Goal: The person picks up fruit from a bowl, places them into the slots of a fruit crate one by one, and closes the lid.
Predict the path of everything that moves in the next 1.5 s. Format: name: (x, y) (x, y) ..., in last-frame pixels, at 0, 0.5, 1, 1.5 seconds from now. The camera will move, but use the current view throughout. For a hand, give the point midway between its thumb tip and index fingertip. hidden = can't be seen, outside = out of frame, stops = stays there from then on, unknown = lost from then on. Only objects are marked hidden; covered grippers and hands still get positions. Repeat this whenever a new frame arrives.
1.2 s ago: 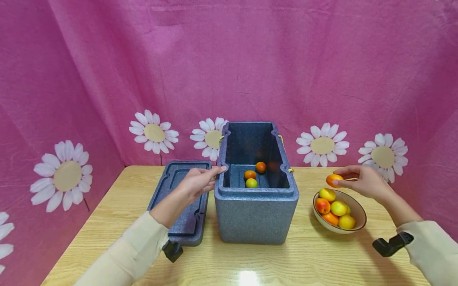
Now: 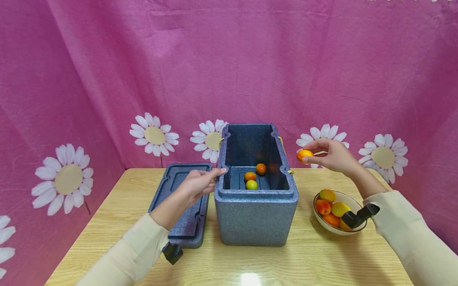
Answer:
orange-yellow fruit: (305, 156) (298, 146) (282, 135) (268, 127)
right hand: (303, 155) (296, 145) (282, 133) (268, 125)

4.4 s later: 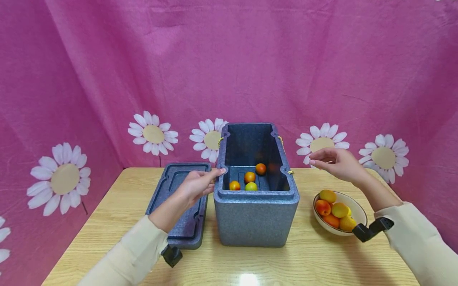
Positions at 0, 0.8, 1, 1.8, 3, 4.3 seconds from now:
yellow fruit: (339, 210) (339, 210) (339, 210) (339, 210) (341, 191) (315, 164)
right hand: (310, 160) (333, 192) (336, 199) (334, 207) (336, 189) (311, 164)

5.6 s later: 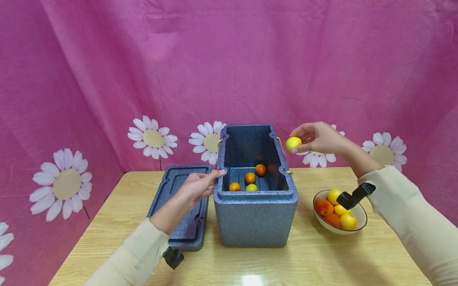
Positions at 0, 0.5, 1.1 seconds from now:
yellow fruit: (293, 145) (276, 136) (257, 127)
right hand: (292, 145) (275, 137) (257, 128)

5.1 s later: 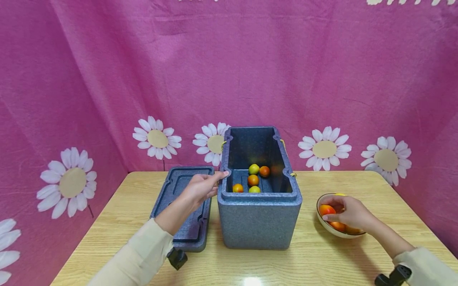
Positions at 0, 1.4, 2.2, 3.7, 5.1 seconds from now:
red-orange fruit: (327, 211) (318, 189) (311, 173) (294, 150) (258, 133)
right hand: (321, 210) (313, 187) (305, 173) (289, 150) (255, 132)

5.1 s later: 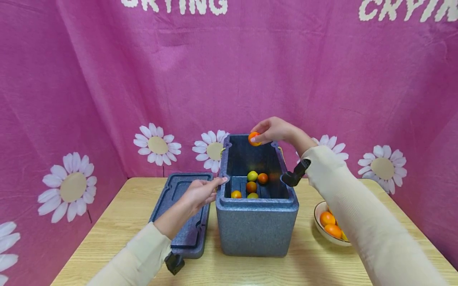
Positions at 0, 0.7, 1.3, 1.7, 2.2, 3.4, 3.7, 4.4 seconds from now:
red-orange fruit: (255, 139) (242, 145) (238, 187) stops
right hand: (253, 138) (244, 144) (247, 146) (256, 135) (289, 152) (330, 194) (334, 200) (332, 205)

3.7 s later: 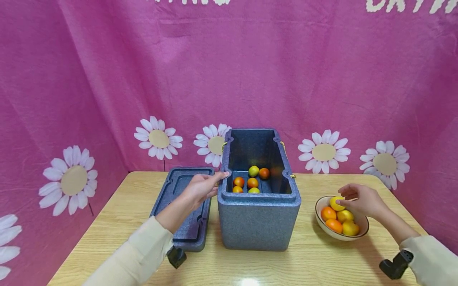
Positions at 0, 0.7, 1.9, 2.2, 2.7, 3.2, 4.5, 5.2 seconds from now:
yellow fruit: (337, 203) (337, 203) (326, 188) (319, 181) (311, 172) (306, 165) (282, 140) (260, 136)
right hand: (336, 196) (334, 202) (321, 187) (315, 180) (307, 172) (302, 164) (280, 140) (261, 135)

